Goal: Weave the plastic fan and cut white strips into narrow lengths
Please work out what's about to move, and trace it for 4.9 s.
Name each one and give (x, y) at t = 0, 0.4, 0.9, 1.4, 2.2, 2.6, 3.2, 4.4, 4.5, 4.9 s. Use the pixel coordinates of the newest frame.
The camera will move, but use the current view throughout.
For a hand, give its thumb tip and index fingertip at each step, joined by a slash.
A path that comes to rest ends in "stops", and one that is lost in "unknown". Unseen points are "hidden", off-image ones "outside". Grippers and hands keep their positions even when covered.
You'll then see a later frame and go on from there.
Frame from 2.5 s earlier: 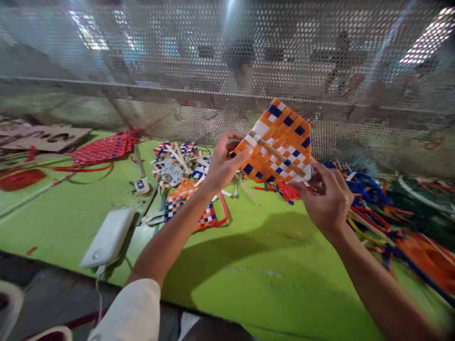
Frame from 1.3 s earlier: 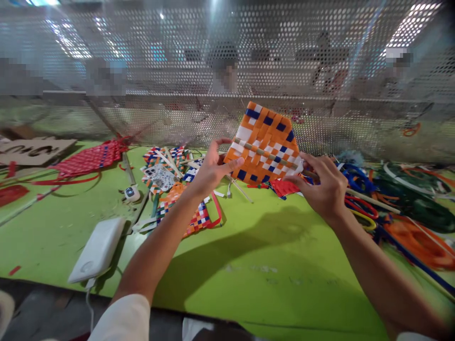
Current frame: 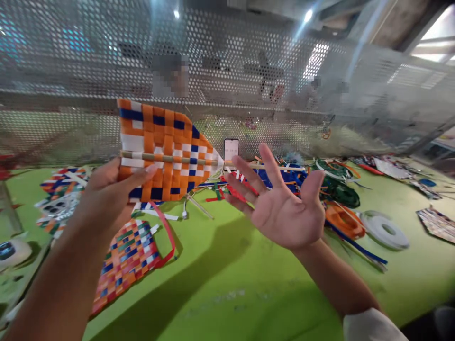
orange woven fan with stick handle: (165, 153) (177, 157) (198, 165) (191, 163) (212, 187) (202, 196) (209, 176) (144, 115) (152, 115) (145, 111)
left hand: (166, 165)/(159, 154) (172, 167)/(168, 160) (189, 177)/(183, 171) (173, 176)/(172, 165) (198, 194)/(190, 164) (196, 195)/(193, 190) (205, 186)/(184, 171) (163, 162)/(153, 146) (165, 166)/(157, 148) (160, 167)/(150, 157)
right hand: (259, 190)/(248, 145) (248, 188)/(244, 169) (243, 187)/(238, 170) (273, 190)/(304, 149) (235, 194)/(238, 198) (228, 203)/(231, 204) (237, 194)/(232, 191) (229, 193)/(230, 182) (229, 196)/(229, 186) (230, 195)/(229, 191)

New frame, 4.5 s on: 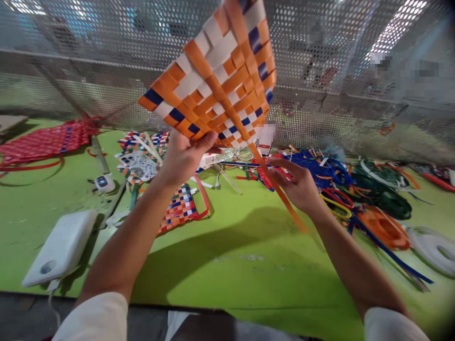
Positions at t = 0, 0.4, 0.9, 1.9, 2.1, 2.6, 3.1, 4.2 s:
orange woven fan with stick handle: (217, 83) (212, 79) (178, 85) (194, 67) (172, 72) (188, 74) (183, 56) (132, 178)
left hand: (221, 131)/(213, 116) (217, 131)/(211, 121) (181, 113)/(186, 108) (256, 161)/(248, 163) (249, 157)/(242, 161) (247, 156)/(240, 156) (244, 155)/(236, 155) (237, 185)/(240, 189)
right hand: (266, 171)/(264, 164) (265, 172)/(263, 169) (262, 172)/(266, 176) (248, 180)/(249, 180) (248, 180)/(249, 185) (245, 182)/(245, 185) (247, 180)/(248, 187) (253, 185)/(249, 187)

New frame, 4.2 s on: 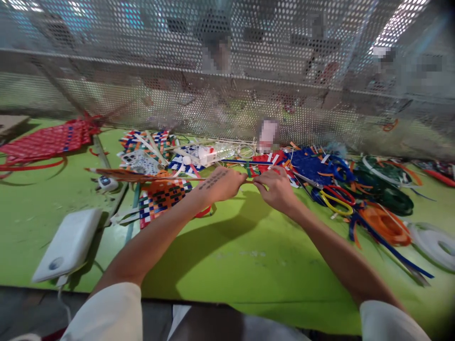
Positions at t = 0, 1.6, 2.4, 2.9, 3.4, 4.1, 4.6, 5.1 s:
orange woven fan with stick handle: (135, 176) (122, 203) (125, 208) (136, 206) (139, 210) (148, 214) (146, 210) (156, 210)
scissors with yellow and red handles: (331, 197) (382, 166) (269, 205) (270, 208) (270, 209) (271, 207) stops
left hand: (238, 183)/(242, 186) (243, 164)/(233, 173) (247, 159)/(231, 171) (255, 172)/(242, 184) (259, 177)/(246, 187) (263, 176)/(248, 187) (268, 179)/(253, 191) (274, 180)/(253, 193)
right hand: (255, 183)/(250, 184) (362, 166)/(366, 165) (262, 214)/(258, 217) (268, 212)/(256, 216) (260, 209)/(264, 228) (258, 202)/(269, 222) (255, 203)/(263, 215) unknown

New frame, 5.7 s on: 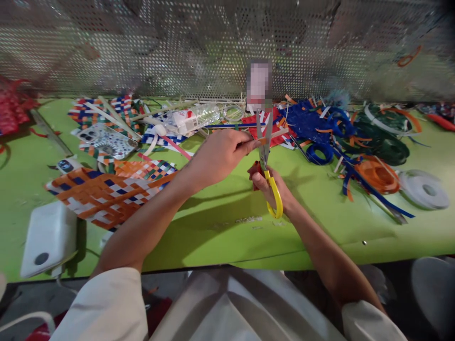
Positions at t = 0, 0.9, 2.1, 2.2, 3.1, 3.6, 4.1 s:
orange woven fan with stick handle: (102, 197) (116, 191) (115, 107) (175, 129) (304, 113) (320, 106) (335, 99)
scissors with yellow and red handles: (266, 171) (272, 175) (328, 151) (323, 152) (320, 164) stops
left hand: (259, 142)/(244, 159) (269, 147)/(254, 163) (267, 215)/(251, 216) (270, 244)/(256, 241) (238, 153)/(236, 148) (201, 141)/(188, 118) unknown
right hand: (250, 173)/(252, 177) (253, 169)/(262, 181) (320, 157)/(332, 163) (307, 149)/(311, 152) (294, 145)/(284, 144) unknown

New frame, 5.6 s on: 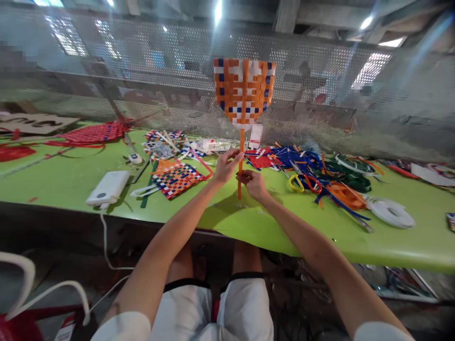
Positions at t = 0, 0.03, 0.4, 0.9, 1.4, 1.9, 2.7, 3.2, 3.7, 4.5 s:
orange woven fan with stick handle: (244, 92) (247, 91) (252, 88) (269, 84) (269, 103) (270, 104) (274, 121) (274, 121) (274, 121) (268, 109)
left hand: (245, 154)/(243, 157) (246, 155)/(244, 157) (248, 158)/(246, 159) (238, 157)/(239, 158) (230, 159)/(232, 159) (230, 159)/(232, 158) (226, 158)/(230, 158) (229, 160)/(231, 160) (229, 161)/(232, 161) (226, 158)/(229, 159)
right hand: (232, 176)/(237, 176) (233, 176)/(238, 176) (235, 176)/(239, 177) (339, 86)/(322, 76) (300, 111)/(296, 104) (298, 110)/(294, 106) (292, 123)/(292, 114) (286, 122)/(288, 116) (290, 116)/(288, 118) (295, 111)/(294, 115)

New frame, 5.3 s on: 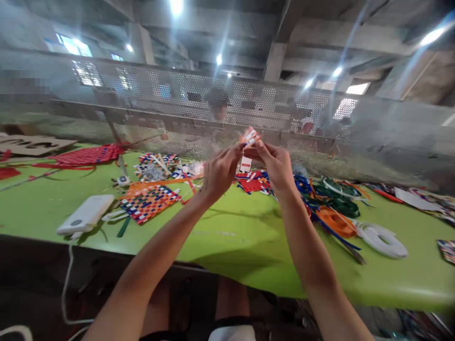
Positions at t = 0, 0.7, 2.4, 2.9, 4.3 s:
orange woven fan with stick handle: (247, 140) (239, 182) (226, 191) (223, 195) (250, 172)
right hand: (257, 140)/(251, 148) (254, 148)/(248, 161) (233, 163)/(230, 166) (232, 168)/(231, 170) (262, 189)/(261, 184)

